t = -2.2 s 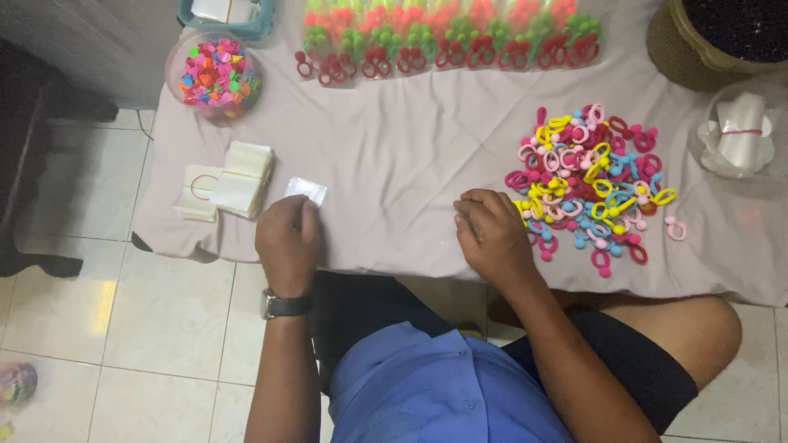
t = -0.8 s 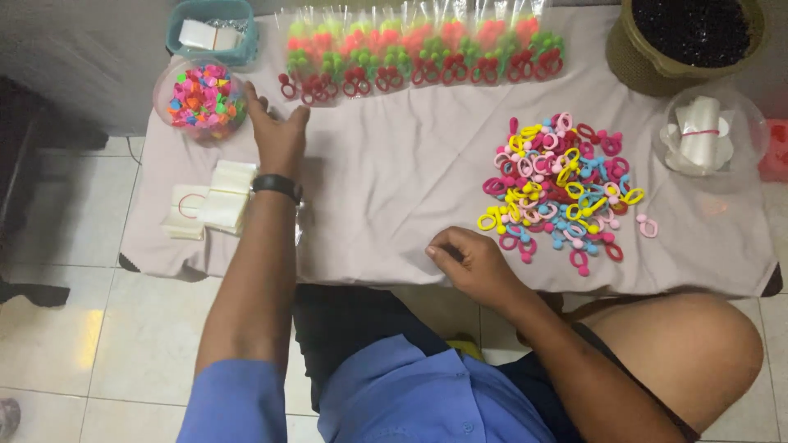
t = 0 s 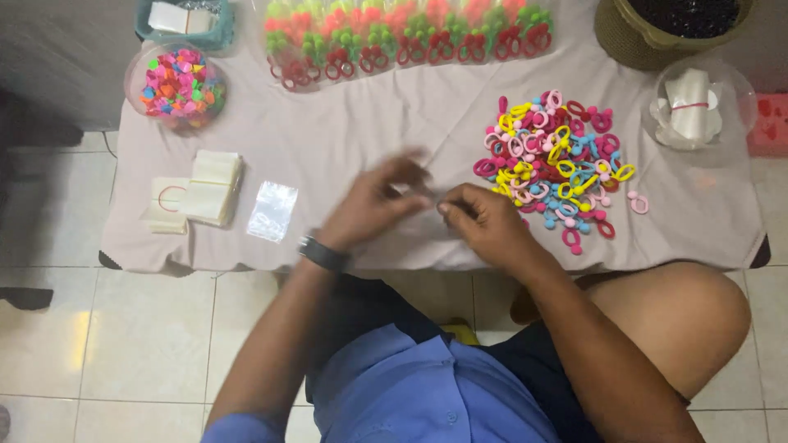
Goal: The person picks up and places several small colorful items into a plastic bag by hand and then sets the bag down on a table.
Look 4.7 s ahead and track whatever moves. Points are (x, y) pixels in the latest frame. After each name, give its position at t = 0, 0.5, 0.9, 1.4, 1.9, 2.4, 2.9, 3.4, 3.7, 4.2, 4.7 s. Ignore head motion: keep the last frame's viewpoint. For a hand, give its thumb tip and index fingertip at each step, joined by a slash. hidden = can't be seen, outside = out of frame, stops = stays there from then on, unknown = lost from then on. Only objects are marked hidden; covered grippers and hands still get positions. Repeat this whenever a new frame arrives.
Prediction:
left hand: (433, 206)/(428, 154) (433, 195)/(439, 205) (424, 186)/(434, 197) (416, 183)/(429, 194) (420, 186)/(432, 194) (406, 185)/(418, 162) (442, 208)/(423, 160) (442, 209)/(436, 170) stops
right hand: (445, 210)/(440, 210) (457, 192)/(456, 202) (453, 194)/(459, 190) (454, 197)/(462, 187) (448, 196)/(450, 189) (440, 207)/(430, 198) (451, 197)/(432, 185) (446, 206)/(433, 183) (440, 210)/(431, 182) (438, 209)/(429, 186) (444, 202)/(438, 180)

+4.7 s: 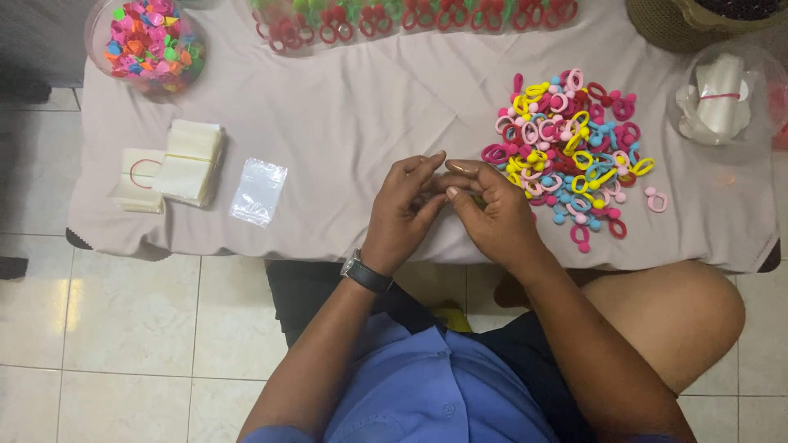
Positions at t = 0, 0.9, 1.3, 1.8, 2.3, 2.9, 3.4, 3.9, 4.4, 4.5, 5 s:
clear plastic bag: (446, 176) (433, 167) (429, 169) (435, 171) (426, 163) (424, 166) (417, 146) (425, 161) (438, 166) (438, 166) (419, 146)
yellow hair tie: hidden hidden hidden hidden hidden (467, 196) (496, 165) (448, 155) stops
left hand: (447, 195)/(442, 151) (422, 178)/(404, 139) (423, 181)/(405, 143) (427, 185)/(411, 148) (421, 182)/(406, 143) (415, 184)/(402, 147) (400, 158)/(388, 123) (408, 168)/(412, 134) (406, 178)/(426, 141) (408, 180)/(427, 141) (403, 158)/(392, 123)
right hand: (450, 190)/(444, 166) (448, 203)/(440, 188) (446, 209)/(440, 200) (450, 216)/(444, 212) (444, 209)/(438, 204) (459, 196)/(462, 172) (480, 153)/(475, 142) (528, 162)/(534, 146) (541, 154)/(564, 122) (545, 162)/(573, 133) (569, 143)/(577, 123)

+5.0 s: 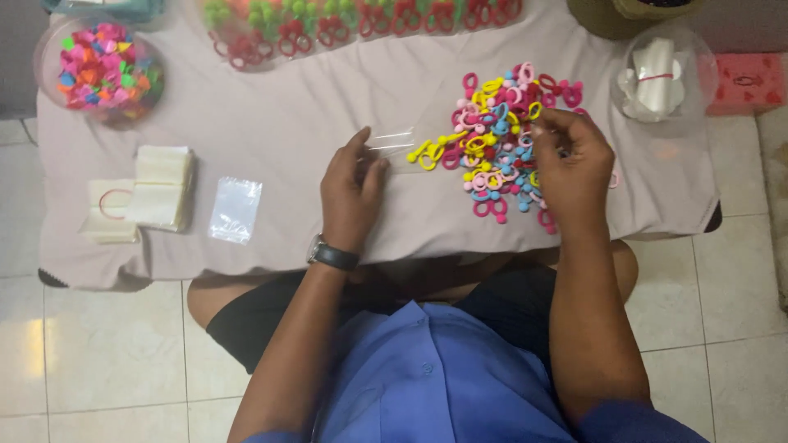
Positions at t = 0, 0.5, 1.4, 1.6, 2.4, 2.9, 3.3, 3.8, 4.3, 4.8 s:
clear plastic bag: (395, 148) (390, 151) (387, 148) (389, 148) (389, 148) (386, 146) (421, 178) (422, 178) (417, 182) (417, 181)
red hair tie: hidden hidden hidden hidden hidden (579, 140) (457, 155) (452, 164) (419, 185) (414, 182)
left hand: (380, 161)/(366, 128) (376, 159)/(362, 127) (376, 158)/(361, 124) (376, 158)/(361, 124) (375, 157)/(361, 126) (375, 160)/(359, 128) (414, 199)/(402, 160) (416, 197)/(403, 158) (411, 196)/(397, 160) (409, 195)/(398, 164)
right hand: (536, 132)/(541, 113) (558, 147)/(569, 131) (459, 164)/(455, 137) (471, 163)/(467, 140) (566, 163)/(570, 153) (576, 150)/(587, 135) (459, 165)/(466, 145) (447, 174)/(454, 151) (427, 194)/(431, 162) (427, 188)/(435, 158)

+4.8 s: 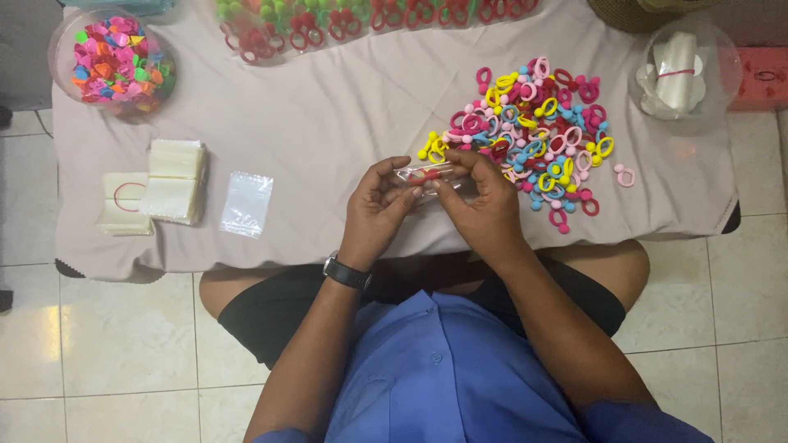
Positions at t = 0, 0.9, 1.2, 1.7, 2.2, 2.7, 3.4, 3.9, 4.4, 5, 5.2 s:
clear plastic bag: (426, 177) (423, 184) (417, 180) (416, 171) (415, 170) (418, 168) (422, 165) (415, 170) stops
red hair tie: (424, 178) (409, 185) (403, 179) (397, 176) (395, 175) (397, 174) (401, 170) (396, 173) stops
left hand: (418, 191)/(407, 160) (423, 192)/(417, 172) (413, 185)/(408, 163) (407, 179)/(405, 161) (404, 179)/(403, 160) (405, 181)/(405, 166) (408, 176)/(409, 162) (404, 179)/(403, 160) stops
right hand: (436, 185)/(446, 154) (439, 190)/(436, 155) (531, 149)/(529, 133) (557, 146)/(562, 139) (559, 148)/(558, 143) (669, 245)/(696, 250) (642, 296)/(596, 299) (600, 189)/(604, 186) (545, 157)/(546, 147) (552, 161)/(549, 150) (576, 143)/(576, 132)

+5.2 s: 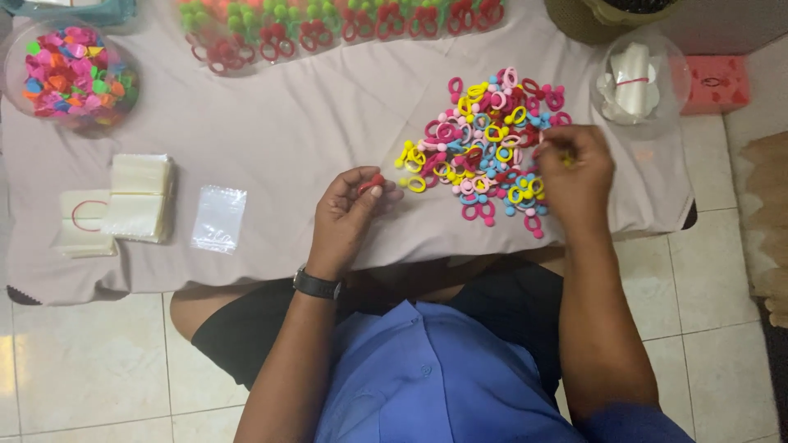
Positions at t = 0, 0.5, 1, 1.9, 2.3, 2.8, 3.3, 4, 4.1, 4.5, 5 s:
red hair tie: (542, 151) (509, 143) (422, 172) (413, 194) (431, 168) (418, 187) (419, 182) (417, 174) (417, 174) (425, 168) (419, 175)
left hand: (379, 189)/(378, 169) (386, 191)/(383, 170) (393, 193)/(391, 170) (390, 194)/(386, 170) (396, 196)/(394, 173) (394, 196)/(392, 173) stops
right hand: (545, 150)/(545, 139) (519, 141)/(524, 128) (425, 165)/(429, 155) (412, 187)/(416, 176) (438, 162)/(447, 155) (418, 178)/(424, 171) (421, 178)/(427, 166) (419, 174)/(424, 161) (419, 175)/(425, 161) (429, 170)/(435, 156) (418, 174)/(425, 164)

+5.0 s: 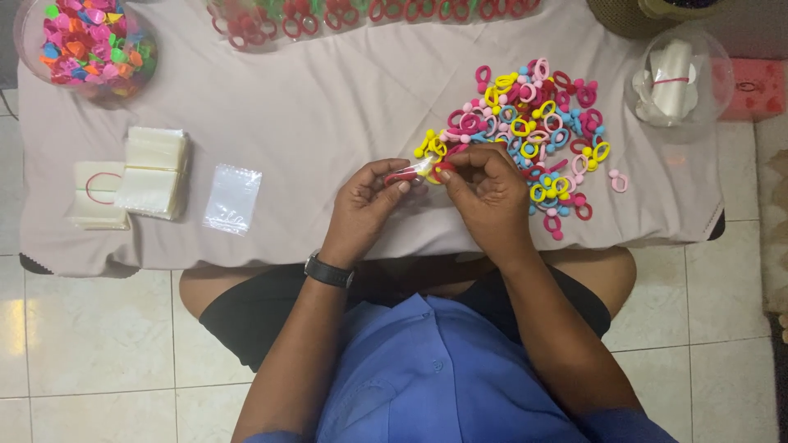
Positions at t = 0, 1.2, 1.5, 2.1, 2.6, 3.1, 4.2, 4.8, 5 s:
red hair tie: (442, 170) (442, 170) (437, 178) (426, 182) (425, 185) (421, 187) (418, 184) (416, 182) (409, 181)
left hand: (410, 185)/(411, 162) (409, 186)/(412, 164) (411, 187)/(412, 165) (406, 187)/(407, 164) (409, 188)/(405, 163) (410, 191)/(405, 164) (406, 187)/(402, 162) (405, 186)/(401, 161) (399, 182)/(394, 158)
right hand: (441, 169)/(449, 158) (441, 172)/(450, 162) (435, 174)/(444, 164) (428, 187)/(433, 173) (429, 189)/(429, 179) (431, 186)/(429, 180) (429, 189)/(425, 173) (431, 188)/(433, 164) (441, 184)/(437, 161)

